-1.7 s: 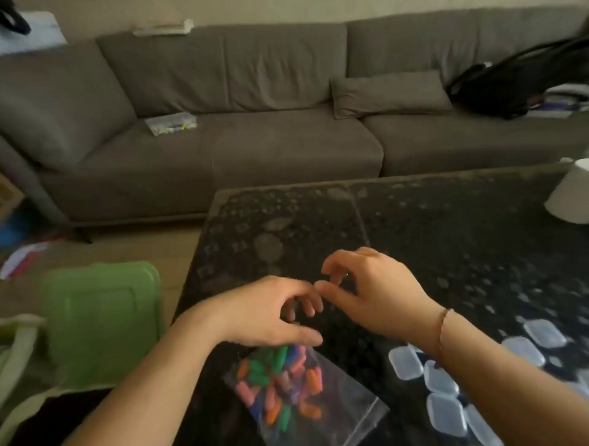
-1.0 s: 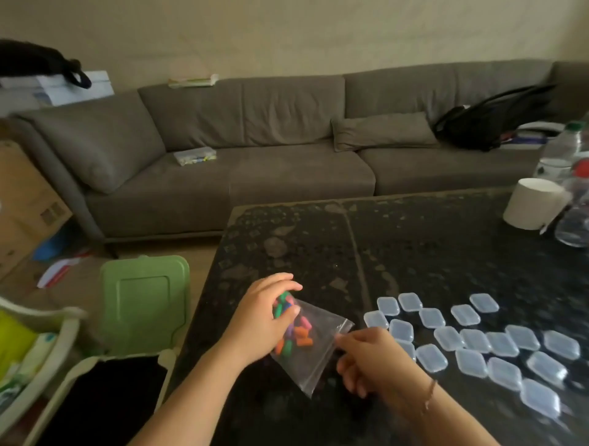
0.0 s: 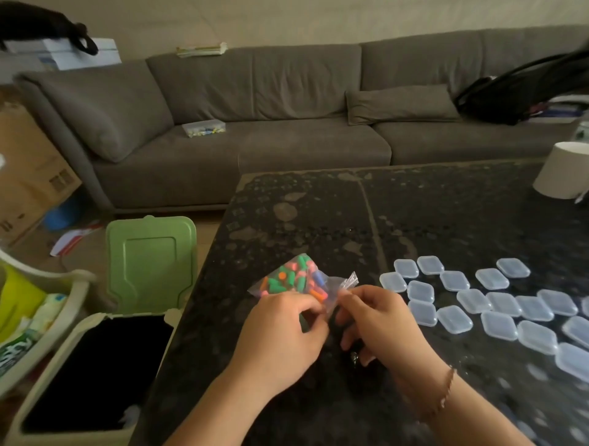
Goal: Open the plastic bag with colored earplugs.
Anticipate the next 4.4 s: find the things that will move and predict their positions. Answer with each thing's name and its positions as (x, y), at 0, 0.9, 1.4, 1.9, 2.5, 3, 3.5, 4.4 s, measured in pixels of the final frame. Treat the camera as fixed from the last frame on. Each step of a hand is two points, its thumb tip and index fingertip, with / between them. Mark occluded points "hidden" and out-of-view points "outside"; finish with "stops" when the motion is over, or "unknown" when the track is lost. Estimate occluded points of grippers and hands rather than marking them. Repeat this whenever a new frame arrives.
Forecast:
clear plastic bag of colored earplugs: (302, 285) (300, 283) (312, 284) (310, 283) (310, 283) (312, 281) (325, 289) (321, 297)
left hand: (331, 311)/(332, 309) (338, 310)/(342, 308) (339, 325)/(347, 323) (333, 325)/(347, 313) (337, 320)/(342, 296) (331, 299)/(326, 308) (320, 304)/(324, 301) (275, 264)/(281, 279)
right hand: (342, 291)/(334, 308) (341, 302)/(332, 326) (363, 288)/(356, 311) (346, 303)/(341, 315) (344, 301)/(337, 314) (339, 302)/(342, 322) (364, 291)/(366, 268) (345, 303)/(336, 302)

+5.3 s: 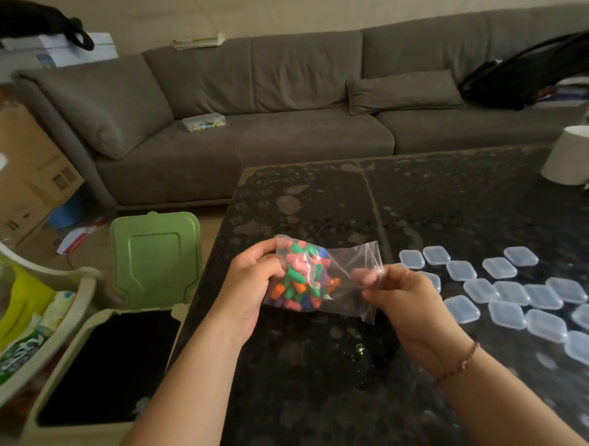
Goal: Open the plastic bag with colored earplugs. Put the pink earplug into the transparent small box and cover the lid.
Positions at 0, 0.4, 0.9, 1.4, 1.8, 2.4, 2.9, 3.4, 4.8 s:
clear plastic bag of colored earplugs: (322, 278) (328, 267) (324, 270) (323, 277) (324, 271) (334, 281) (340, 288) (341, 286) (336, 287)
small transparent box: (434, 302) (434, 302) (434, 302) (434, 302) (434, 302) (434, 302) (434, 302) (429, 307) (407, 312)
left hand: (283, 264)/(292, 241) (280, 248)/(293, 234) (280, 242)/(286, 239) (271, 250)/(274, 240) (305, 284)/(283, 255) (299, 276)/(297, 265) (307, 270)/(312, 251) (316, 276)/(314, 247) (381, 300)/(397, 289)
right hand: (365, 296)/(357, 285) (367, 289)/(367, 283) (366, 258)/(359, 270) (362, 266)/(355, 278) (364, 262)/(359, 272) (350, 310)/(354, 310) (428, 298)/(429, 283) (414, 311)/(420, 291) (393, 323)/(401, 291)

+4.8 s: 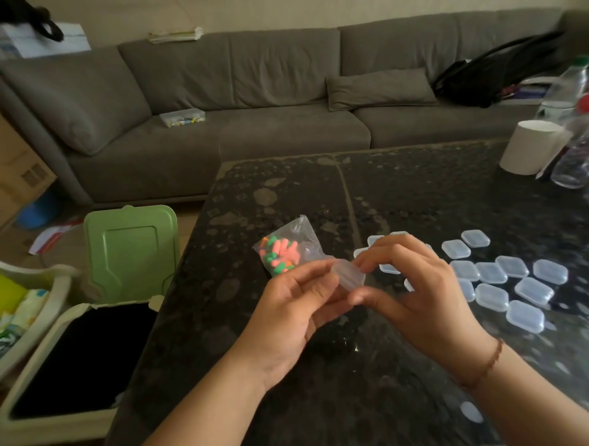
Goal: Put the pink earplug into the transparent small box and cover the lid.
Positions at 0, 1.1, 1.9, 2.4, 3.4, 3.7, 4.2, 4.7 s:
small transparent box: (348, 274) (331, 273) (227, 262) (257, 249) (277, 252) (238, 246) (250, 256) (258, 252)
pink earplug: hidden hidden (309, 299) (317, 290) (286, 255) (237, 257) (248, 267) (256, 260)
pink earplug: hidden hidden hidden hidden hidden hidden (290, 278) (322, 277)
left hand: (337, 273)/(355, 264) (328, 263)/(343, 264) (227, 237)/(246, 265) (251, 237)/(285, 244) (261, 243)/(298, 240) (225, 242)/(256, 231) (234, 252)/(267, 248) (244, 243)/(279, 243)
right hand: (346, 292)/(357, 266) (346, 275)/(346, 272) (308, 292)/(311, 277) (315, 286)/(328, 287) (342, 264)/(337, 273) (311, 283)/(305, 277) (288, 277)/(310, 292) (319, 278)/(324, 278)

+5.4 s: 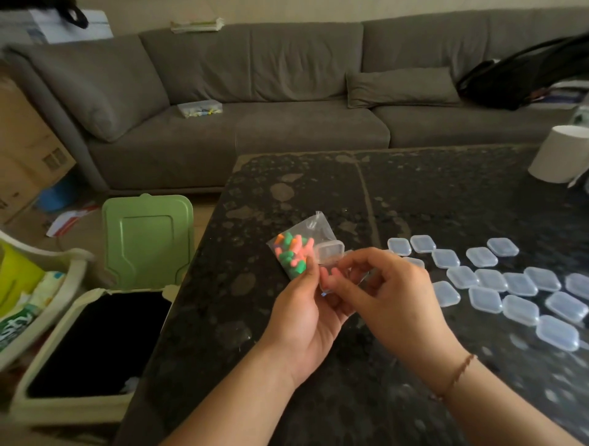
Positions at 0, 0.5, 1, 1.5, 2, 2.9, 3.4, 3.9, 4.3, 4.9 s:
small transparent box: (329, 264) (335, 279) (378, 311) (410, 305) stops
small transparent box: (445, 293) (445, 293) (445, 293) (445, 293) (422, 284) (370, 292) (374, 288) (378, 281) (373, 287) (401, 329)
pink earplug: (324, 275) (330, 279) (369, 292) (406, 305) stops
pink earplug: (336, 274) (340, 280) (378, 293) (414, 305) stops
left hand: (316, 261)/(348, 261) (325, 257)/(350, 259) (370, 291)/(371, 272) (369, 303)/(381, 305) (379, 298)/(389, 310) (369, 295)/(398, 292) (378, 293)/(381, 269) (358, 275)/(387, 272) (379, 292)/(388, 274) (410, 334)/(425, 322)
right hand: (326, 279)/(336, 267) (347, 292)/(337, 277) (360, 322)/(365, 305) (416, 307)/(412, 279) (415, 309)/(422, 270) (383, 299)/(390, 300) (374, 308)/(383, 289) (390, 293)/(392, 261) (384, 296)/(393, 293) (390, 282)/(386, 277)

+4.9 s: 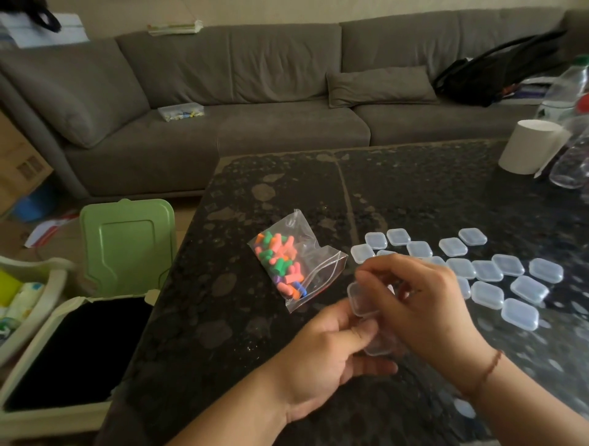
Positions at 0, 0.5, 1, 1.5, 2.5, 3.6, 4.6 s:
clear plastic bag of colored earplugs: (296, 259) (296, 259) (288, 254) (292, 241) (292, 241) (286, 250) (268, 231)
small transparent box: (371, 317) (229, 252) (246, 270) (280, 273) (278, 270) (253, 268) (292, 282)
pink earplug: hidden hidden (288, 287) (318, 268) (275, 283) (251, 279) (292, 296)
pink earplug: hidden hidden hidden hidden hidden (290, 272) (296, 296)
left hand: (379, 321)/(395, 310) (200, 222)/(249, 236) (215, 233)/(270, 259) (249, 226)/(320, 252) (243, 227)/(316, 250) (222, 231)/(276, 247) (276, 233)/(330, 269)
right hand: (359, 273)/(357, 268) (315, 284)/(308, 277) (294, 274)/(304, 280) (313, 279)/(322, 270) (310, 257)/(306, 255) (281, 284)/(292, 293) (302, 287)/(300, 289)

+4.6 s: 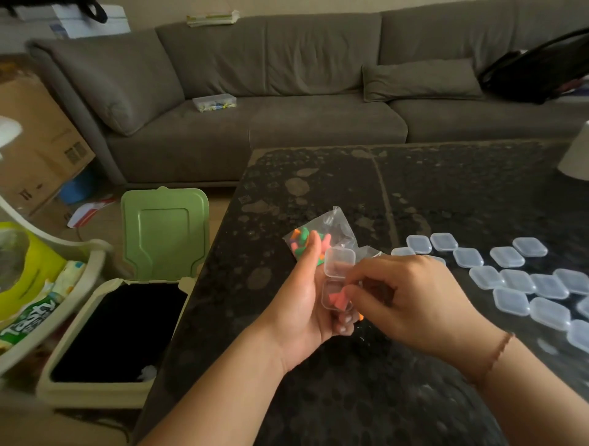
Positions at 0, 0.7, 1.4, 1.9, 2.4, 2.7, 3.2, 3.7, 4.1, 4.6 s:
small transparent box: (338, 283) (337, 273) (329, 256) (328, 257) (327, 257) (333, 258) (333, 258) (333, 259) (335, 262) (345, 267)
pink earplug: (335, 298) (342, 290) (338, 267) (341, 265) (337, 264) (347, 268) (340, 269) (336, 274) (335, 277) (339, 282)
pink earplug: (342, 299) (350, 281) (346, 265) (347, 268) (348, 266) (353, 269) (349, 272) (347, 269) (375, 247) (352, 273)
left hand: (323, 230)/(374, 272) (332, 246)/(361, 255) (300, 238)/(344, 239) (298, 241)/(347, 238) (289, 236)/(340, 235) (302, 238)/(349, 239) (299, 238)/(347, 237) (294, 240)/(352, 241) (288, 235)/(351, 245) (300, 223)/(370, 242)
right hand: (350, 290)/(346, 292) (339, 282)/(340, 279) (332, 273)/(350, 276) (342, 274)/(344, 272) (377, 261)/(354, 265) (344, 275)/(347, 263) (340, 271)/(343, 269) (336, 286)/(332, 271) (367, 259)/(374, 223) (349, 280)/(343, 258)

